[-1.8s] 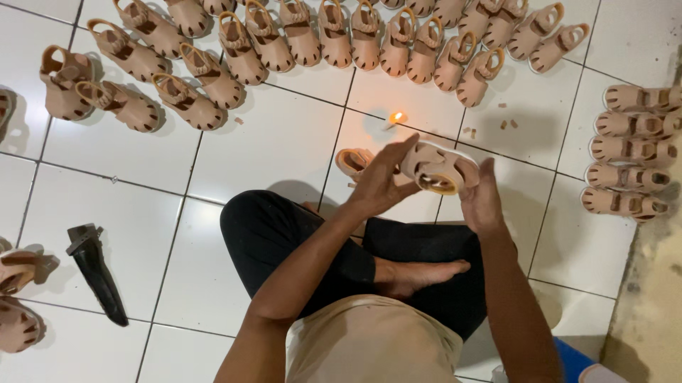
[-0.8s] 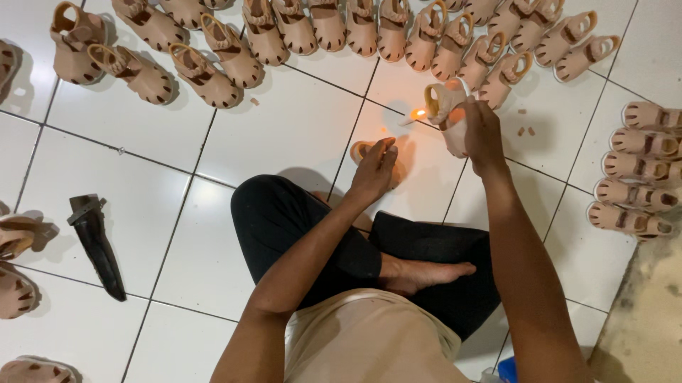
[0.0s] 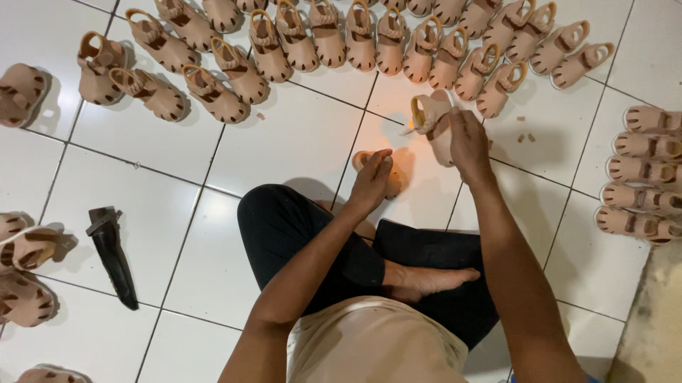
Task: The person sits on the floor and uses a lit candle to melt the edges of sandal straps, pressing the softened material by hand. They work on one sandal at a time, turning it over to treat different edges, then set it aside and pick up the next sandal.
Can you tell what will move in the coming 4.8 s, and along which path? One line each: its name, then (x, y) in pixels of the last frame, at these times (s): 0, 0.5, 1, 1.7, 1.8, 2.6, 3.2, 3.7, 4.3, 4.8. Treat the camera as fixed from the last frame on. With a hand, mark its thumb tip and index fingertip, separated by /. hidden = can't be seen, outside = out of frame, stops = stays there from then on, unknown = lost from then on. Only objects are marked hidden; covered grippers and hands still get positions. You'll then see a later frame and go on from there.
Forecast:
tan toddler sandal with white sole: (438, 126) (429, 190) (441, 189) (458, 187) (451, 209) (428, 259) (434, 220) (452, 190) (436, 193) (425, 194)
tan toddler sandal with white sole: (379, 172) (379, 172) (379, 172) (379, 172) (379, 172) (379, 172) (379, 172) (376, 175) (398, 183) (400, 188)
left hand: (390, 159)/(391, 150) (422, 189)/(433, 176) (421, 180)/(429, 163) (440, 187)/(441, 162) (435, 181)/(452, 182) (432, 198)/(450, 250) (424, 186)/(451, 215) (384, 187)/(365, 161) (390, 206)/(387, 178) (384, 195)/(398, 177)
right hand: (455, 108)/(445, 120) (447, 187)/(450, 181) (471, 190)/(467, 179) (465, 188)/(466, 166) (484, 201)/(485, 190) (462, 252)/(458, 229) (486, 205)/(498, 156) (436, 210)/(472, 182) (437, 217)/(450, 188) (436, 207)/(430, 181)

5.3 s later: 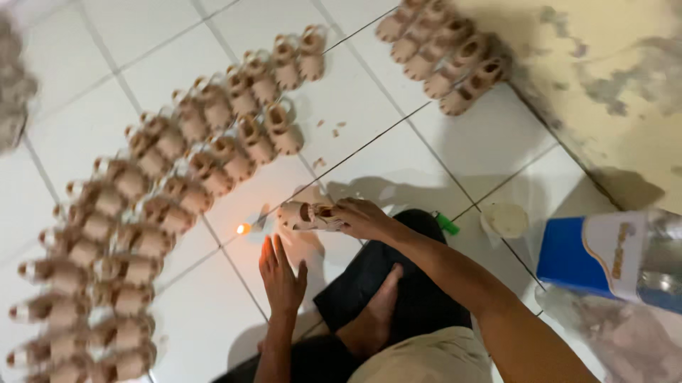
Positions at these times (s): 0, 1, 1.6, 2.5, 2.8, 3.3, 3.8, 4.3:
tan toddler sandal with white sole: (335, 217) (515, 93) (490, 99) stops
tan toddler sandal with white sole: (300, 216) (482, 119) (466, 121) stops
tan toddler sandal with white sole: (287, 63) (287, 63) (287, 63) (293, 65) (334, 109) (366, 162) (288, 241) (280, 231)
tan toddler sandal with white sole: (311, 54) (311, 54) (311, 54) (312, 50) (356, 87) (381, 147) (295, 214) (293, 206)
tan toddler sandal with white sole: (262, 79) (262, 79) (262, 79) (260, 77) (259, 83) (347, 175) (241, 266) (223, 259)
left hand: (304, 263)/(276, 237) (470, 174)/(469, 145) (373, 197)/(360, 176) (270, 98)/(258, 66) (264, 87)/(252, 59) (348, 179)/(337, 150) (240, 267)/(220, 255) (260, 272)/(240, 265)
right hand: (343, 225)/(337, 214) (487, 106)/(512, 93) (371, 142)/(372, 126) (305, 72)/(292, 48) (348, 109)/(347, 102) (374, 175)/(369, 165) (299, 235)/(288, 230) (292, 251)/(289, 232)

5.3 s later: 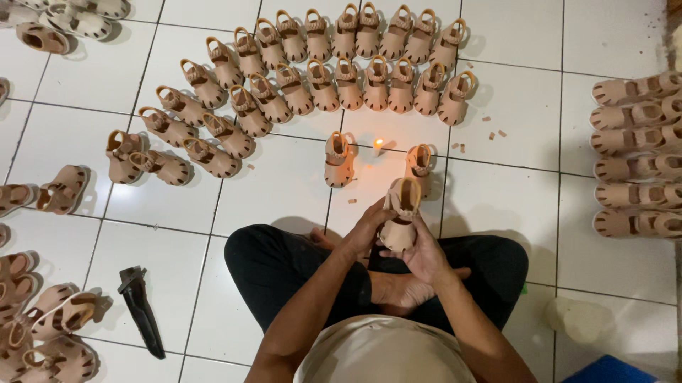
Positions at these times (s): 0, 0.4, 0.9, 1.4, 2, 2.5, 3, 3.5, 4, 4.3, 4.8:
tan toddler sandal with white sole: (400, 215) (401, 218) (396, 205) (406, 216) (409, 122) (393, 125) (393, 122) (390, 122) (411, 160) (406, 152) (394, 133)
left hand: (392, 208)/(402, 194) (384, 200)/(396, 197) (410, 229)/(408, 183) (403, 242)/(419, 193) (359, 160)/(359, 151) (358, 157)/(358, 150) (358, 160)/(360, 154) (361, 160)/(358, 149) (415, 192)/(398, 154) (419, 204)/(393, 167) (399, 208)/(381, 182)
right hand: (421, 213)/(392, 215) (421, 215)/(398, 211) (425, 217)/(418, 199) (431, 213)/(417, 207) (422, 139)/(430, 121) (409, 135)/(418, 119) (407, 136)/(416, 119) (403, 135)/(411, 119) (447, 164)/(430, 159) (430, 149)/(419, 146) (410, 137)/(415, 131)

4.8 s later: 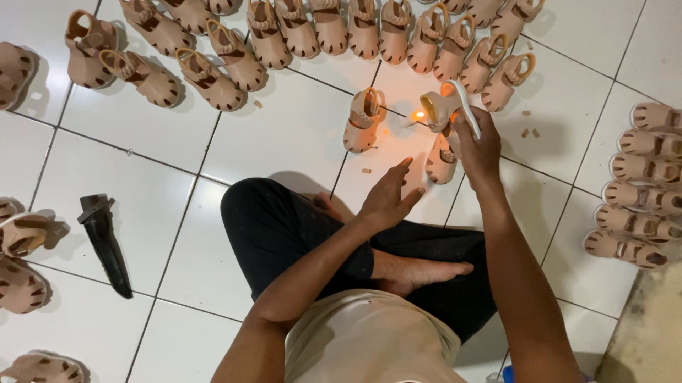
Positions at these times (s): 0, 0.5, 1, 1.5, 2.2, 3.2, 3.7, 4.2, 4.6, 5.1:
tan toddler sandal with white sole: (449, 112) (436, 105) (437, 141) (425, 177) (445, 172) (436, 186) (323, 145) (314, 139) (313, 150) (313, 150)
tan toddler sandal with white sole: (441, 161) (441, 161) (441, 161) (441, 161) (441, 161) (441, 161) (441, 161) (452, 155) (441, 185) (461, 179)
left hand: (422, 192)/(407, 158) (420, 187)/(405, 154) (393, 148)/(406, 144) (420, 169)/(423, 159) (419, 164)/(425, 142) (412, 163)/(419, 171) (295, 129)/(311, 126) (291, 118)/(293, 125) (371, 157)/(358, 136) (426, 185)/(421, 171)
right hand: (458, 118)/(462, 111) (442, 112)/(452, 101) (458, 135)/(438, 129) (441, 158)/(439, 159) (438, 163)/(439, 143) (427, 175)/(427, 182) (466, 178)/(475, 169) (426, 177)/(446, 158) (445, 209)/(441, 184) (457, 199)/(455, 177)

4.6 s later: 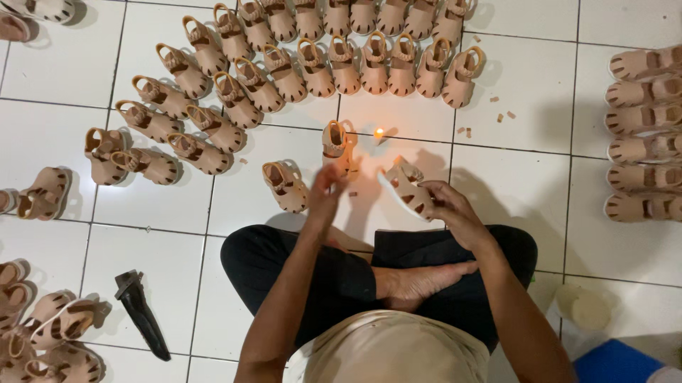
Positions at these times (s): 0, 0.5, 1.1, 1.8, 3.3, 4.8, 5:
tan toddler sandal with white sole: (408, 189) (419, 184) (435, 194) (434, 202) (436, 220) (434, 237) (424, 214)
left hand: (347, 180)/(333, 165) (396, 193)/(391, 181) (394, 195)/(393, 193) (407, 194)/(404, 208) (410, 190)/(409, 202) (426, 207)/(420, 217) (407, 188)/(404, 201)
right hand: (426, 211)/(419, 188) (430, 198)/(426, 178) (422, 203)/(428, 184) (435, 206)/(441, 195) (465, 200)/(460, 181) (437, 219)/(445, 209) (429, 214)/(442, 211)

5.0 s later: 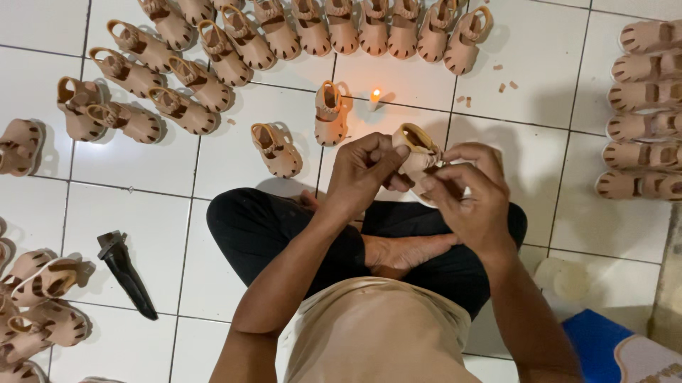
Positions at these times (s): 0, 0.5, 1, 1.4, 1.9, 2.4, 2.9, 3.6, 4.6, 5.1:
tan toddler sandal with white sole: (422, 162) (420, 172) (426, 167) (421, 176) (445, 151) (424, 84) (398, 62) (401, 63) (412, 115) (402, 73)
left hand: (403, 149)/(399, 163) (398, 143)/(398, 157) (414, 158)/(417, 160) (389, 148)/(394, 157) (397, 161)/(412, 167) (347, 97)/(352, 88) (343, 91)/(349, 82) (346, 93)/(352, 85) (405, 134)/(390, 90) (380, 134)/(366, 115)
right hand: (423, 178)/(437, 175) (411, 193)/(417, 184) (418, 168)/(426, 161) (469, 155)/(416, 143) (424, 178)/(452, 146) (428, 102)/(443, 83) (397, 77)/(413, 58) (399, 77)/(416, 59) (451, 110)/(425, 106) (421, 80)/(417, 70)

